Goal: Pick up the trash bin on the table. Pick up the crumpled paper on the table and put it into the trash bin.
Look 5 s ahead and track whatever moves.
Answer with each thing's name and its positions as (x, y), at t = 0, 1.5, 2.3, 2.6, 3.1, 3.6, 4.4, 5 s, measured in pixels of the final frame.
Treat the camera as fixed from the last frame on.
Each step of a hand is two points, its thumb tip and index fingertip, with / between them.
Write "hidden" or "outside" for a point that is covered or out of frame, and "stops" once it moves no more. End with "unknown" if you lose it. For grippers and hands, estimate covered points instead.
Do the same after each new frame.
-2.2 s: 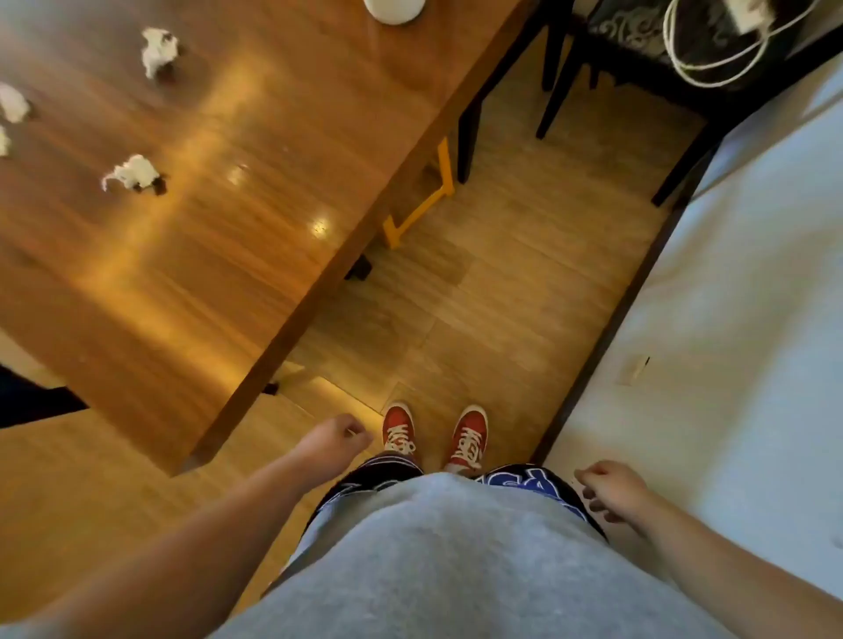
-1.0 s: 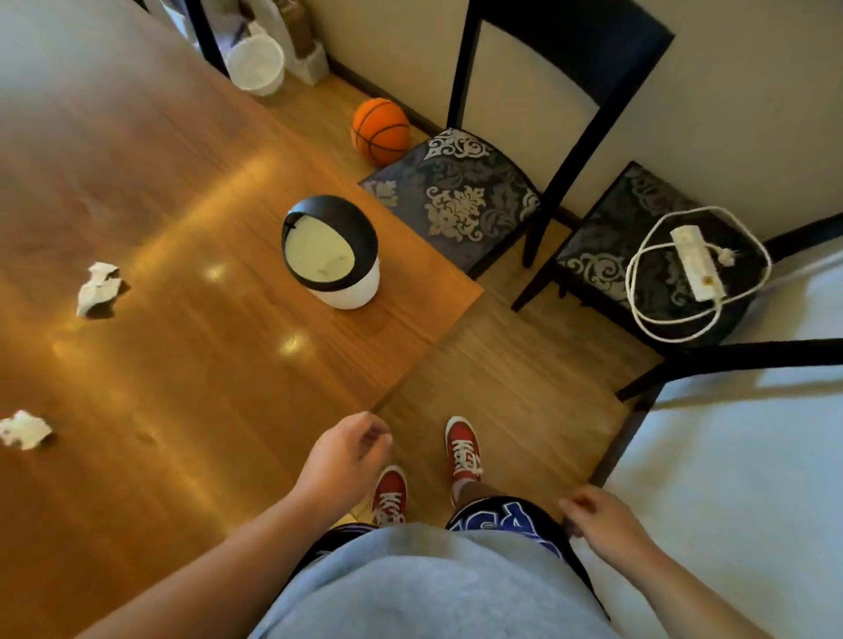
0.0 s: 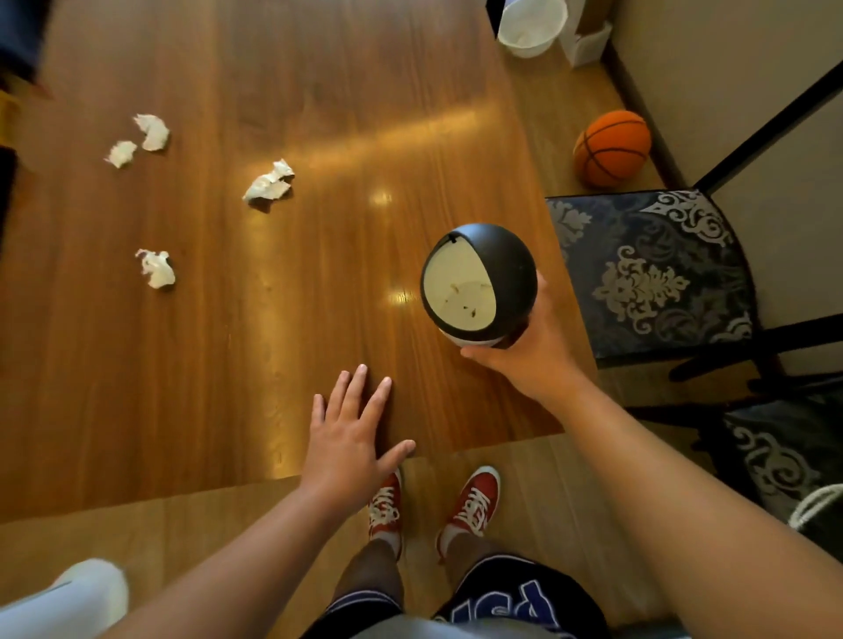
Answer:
small white trash bin with black lid: (478, 286) (310, 362) (221, 340) (222, 326) (283, 287) (342, 291) (405, 307) (237, 293)
crumpled white paper with a thin tail: (157, 267) (157, 267) (163, 293) (143, 331) outside hidden hidden hidden
large crumpled white paper: (269, 183) (269, 183) (269, 183) (269, 183) (269, 183) (269, 183) (283, 207) outside
left hand: (412, 436)/(383, 374) (170, 401)/(170, 392) (157, 291)/(161, 284) (148, 332)/(141, 331) outside (210, 228)/(218, 216) (266, 209)/(271, 202) outside
right hand: (461, 348)/(514, 259) (243, 443)/(307, 328) (143, 408)/(175, 309) (134, 396)/(188, 290) (209, 353)/(247, 250) (262, 339)/(336, 249) (322, 350)/(417, 271) (135, 352)/(212, 253)

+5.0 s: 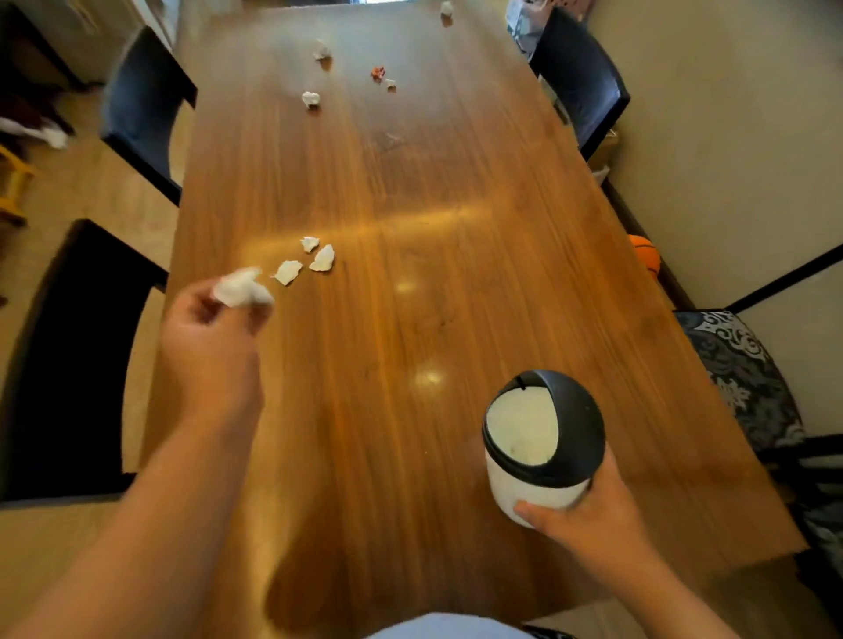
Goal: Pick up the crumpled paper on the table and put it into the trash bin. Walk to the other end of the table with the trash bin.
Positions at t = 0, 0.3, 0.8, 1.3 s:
small white trash bin with black lid: (543, 444) (491, 455) (402, 583) outside
large crumpled white paper: (241, 287) (463, 437) hidden hidden
left hand: (260, 288)/(242, 279) (425, 454)/(454, 422) outside outside
right hand: (512, 517)/(564, 419) (452, 538)/(505, 421) outside/(421, 534) outside

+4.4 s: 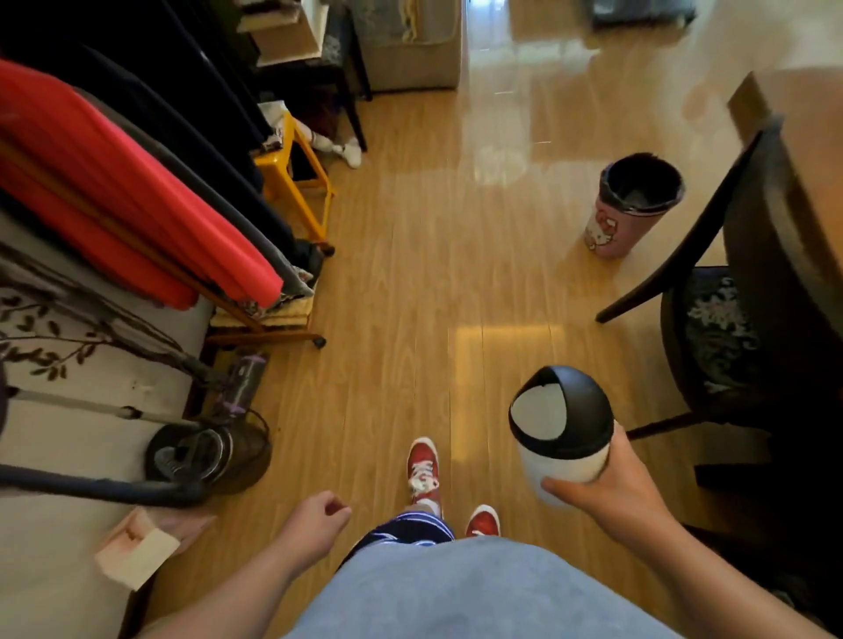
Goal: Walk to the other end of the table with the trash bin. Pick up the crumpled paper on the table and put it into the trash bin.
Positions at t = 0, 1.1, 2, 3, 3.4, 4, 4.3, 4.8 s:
small white trash bin with black lid: (561, 431) outside outside outside outside outside outside outside
left hand: (349, 512)/(346, 517) (806, 285)/(813, 289) outside outside outside outside outside outside
right hand: (538, 490)/(571, 414) outside outside outside outside outside outside outside

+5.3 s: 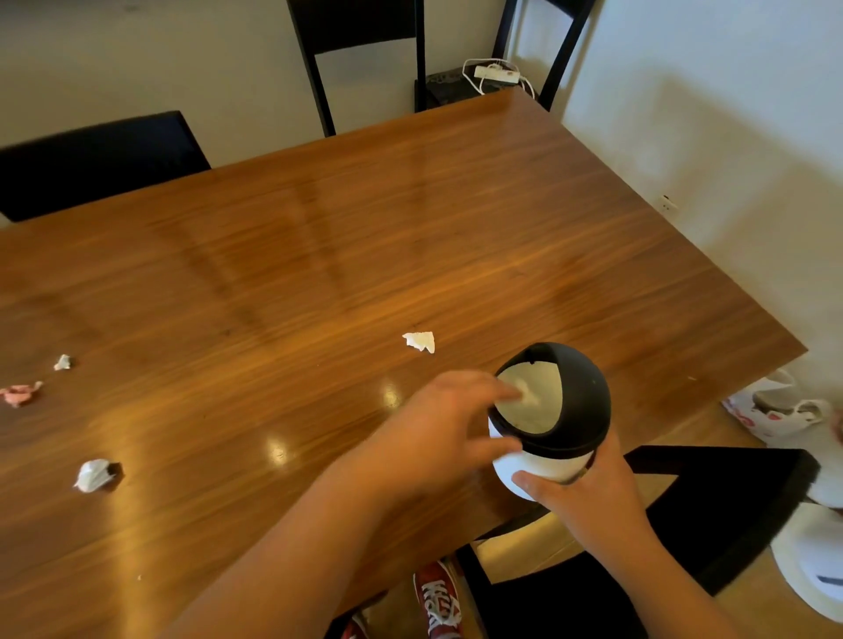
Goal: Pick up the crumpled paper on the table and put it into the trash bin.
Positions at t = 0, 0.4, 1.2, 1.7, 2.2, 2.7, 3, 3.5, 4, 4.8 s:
small white trash bin with black lid: (548, 418) (557, 426) (553, 410) (506, 413) (322, 510) (81, 638) (46, 634) (86, 592) (27, 618) (13, 621)
triangular white paper scrap: (420, 341) (420, 341) (424, 378) (274, 289) hidden hidden hidden hidden hidden hidden
small white paper ball: (93, 476) (93, 476) (93, 476) (93, 476) (93, 476) (93, 476) (93, 476) (94, 497) outside hidden
left hand: (515, 420)/(519, 384) (441, 361)/(434, 343) (422, 371)/(426, 372) (264, 288)/(253, 282) (296, 565)/(298, 532) outside (54, 539)/(45, 499) (86, 501)/(97, 476) outside outside
right hand: (507, 483)/(564, 393) (522, 494)/(582, 405) (519, 475)/(575, 393) (480, 484)/(522, 387) unknown

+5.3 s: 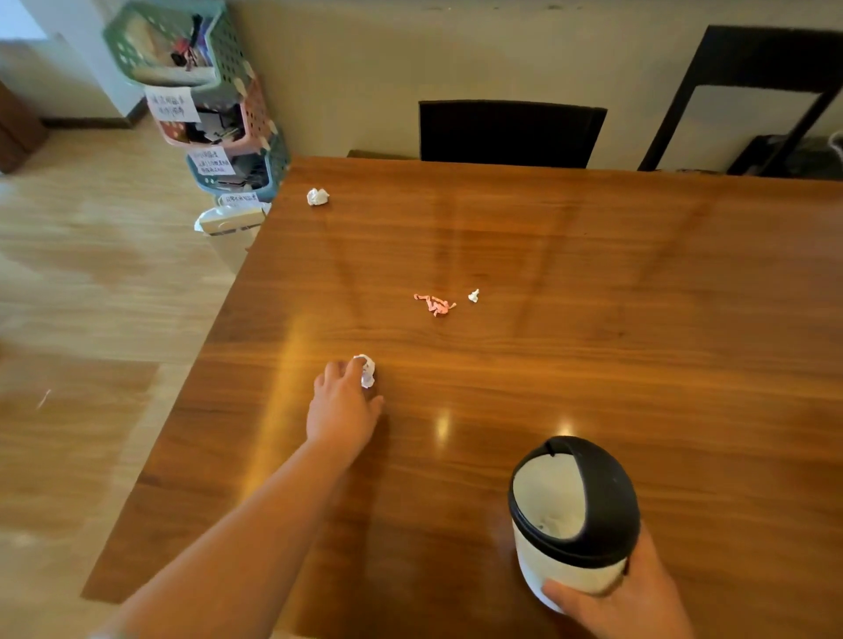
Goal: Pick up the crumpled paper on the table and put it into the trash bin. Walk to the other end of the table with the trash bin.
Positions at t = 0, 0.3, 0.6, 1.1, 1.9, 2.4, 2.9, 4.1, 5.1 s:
small white trash bin with black lid: (573, 519) (554, 500) (557, 523) outside outside outside outside outside outside
crumpled white paper ball with print: (364, 370) (374, 378) (374, 434) (254, 515) hidden hidden hidden hidden hidden
left hand: (378, 398)/(364, 367) (376, 388)/(375, 369) (388, 433)/(375, 429) (264, 528)/(212, 527) outside outside outside outside outside
right hand: (536, 618)/(592, 484) (512, 589)/(584, 470) (519, 608)/(589, 492) unknown

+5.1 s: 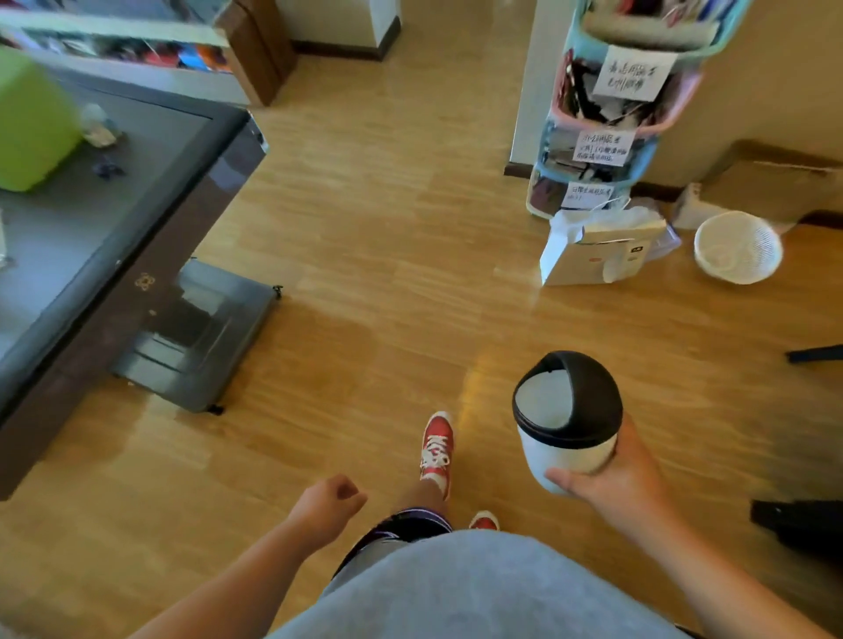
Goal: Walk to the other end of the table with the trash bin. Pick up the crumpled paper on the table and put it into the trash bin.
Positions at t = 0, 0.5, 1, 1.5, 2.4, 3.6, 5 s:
small white trash bin with black lid: (566, 418) (701, 347) outside outside outside outside outside
left hand: (365, 495)/(357, 501) (471, 302)/(462, 304) (751, 330)/(747, 326) (814, 282)/(799, 282) outside unknown
right hand: (541, 476)/(588, 398) (642, 381)/(714, 348) (842, 483)/outside outside outside outside outside

